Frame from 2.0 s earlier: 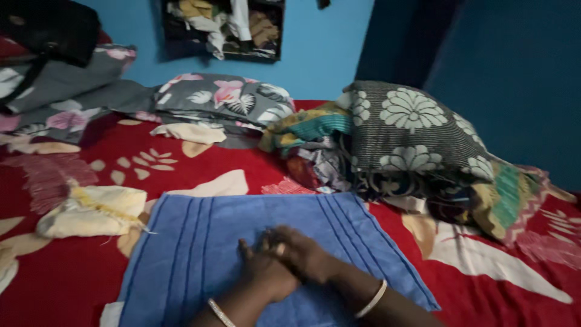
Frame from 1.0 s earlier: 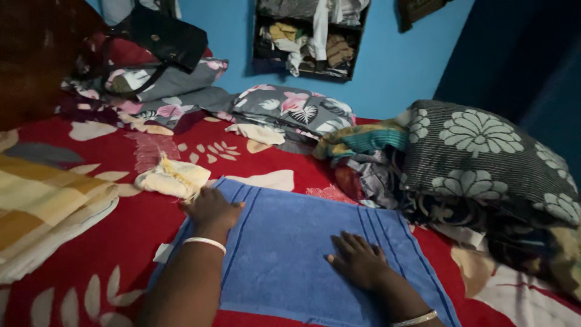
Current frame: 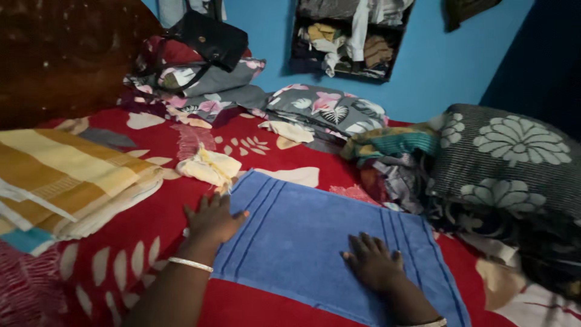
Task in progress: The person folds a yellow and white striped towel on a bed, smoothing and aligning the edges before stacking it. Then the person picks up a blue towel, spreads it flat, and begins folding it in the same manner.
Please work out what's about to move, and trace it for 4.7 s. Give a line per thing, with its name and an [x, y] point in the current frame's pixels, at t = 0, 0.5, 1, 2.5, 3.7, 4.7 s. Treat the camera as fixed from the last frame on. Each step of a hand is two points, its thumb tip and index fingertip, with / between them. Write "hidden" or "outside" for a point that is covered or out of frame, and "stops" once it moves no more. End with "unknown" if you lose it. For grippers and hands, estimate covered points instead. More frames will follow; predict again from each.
left hand: [246, 213]/[225, 194] [308, 237]/[300, 219] [266, 192]/[246, 179] [258, 195]/[246, 188] [332, 239]/[320, 217] [330, 239]/[318, 216]
right hand: [345, 257]/[354, 236] [346, 258]/[354, 235] [349, 259]/[356, 237] [351, 261]/[359, 239] [339, 242]/[348, 225] [330, 231]/[338, 212]

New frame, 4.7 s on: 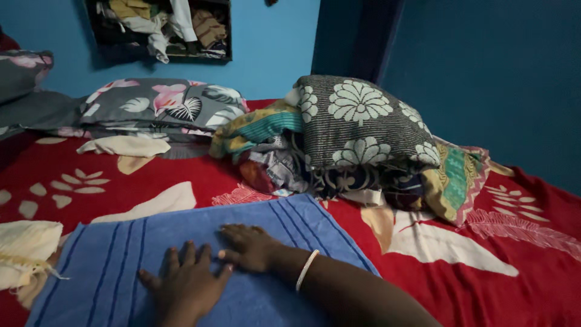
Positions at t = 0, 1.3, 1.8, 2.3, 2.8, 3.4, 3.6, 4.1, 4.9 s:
left hand: [227, 268]/[203, 246] [229, 264]/[206, 244] [227, 267]/[205, 243] [229, 261]/[205, 242] [221, 267]/[206, 243] [228, 262]/[206, 244] [228, 262]/[206, 243] [221, 267]/[198, 246] [80, 274]/[54, 266]
right hand: [225, 254]/[226, 227] [308, 238]/[312, 219] [225, 257]/[221, 238] [288, 216]/[292, 201] [228, 284]/[227, 251] [333, 240]/[337, 221] [305, 242]/[311, 218] [227, 283]/[227, 251] [234, 280]/[232, 252]

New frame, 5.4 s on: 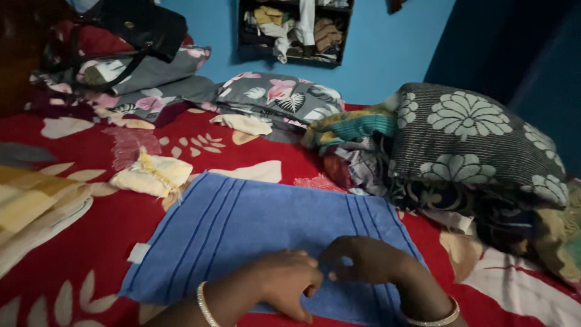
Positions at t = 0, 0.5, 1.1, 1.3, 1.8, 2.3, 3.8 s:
blue striped towel: [280, 241] [288, 226] [299, 220] [298, 220] [296, 220] [301, 210] [294, 233]
left hand: [302, 320]/[304, 295] [299, 257]/[299, 248] [199, 191]/[202, 188] [186, 181]/[189, 178] [207, 203]/[195, 195] [191, 172]/[182, 163] [207, 209]/[203, 197]
right hand: [333, 282]/[324, 263] [352, 266]/[339, 244] [406, 213]/[406, 207] [409, 203]/[415, 198] [407, 217]/[406, 208] [417, 205]/[419, 202] [402, 235]/[401, 232]

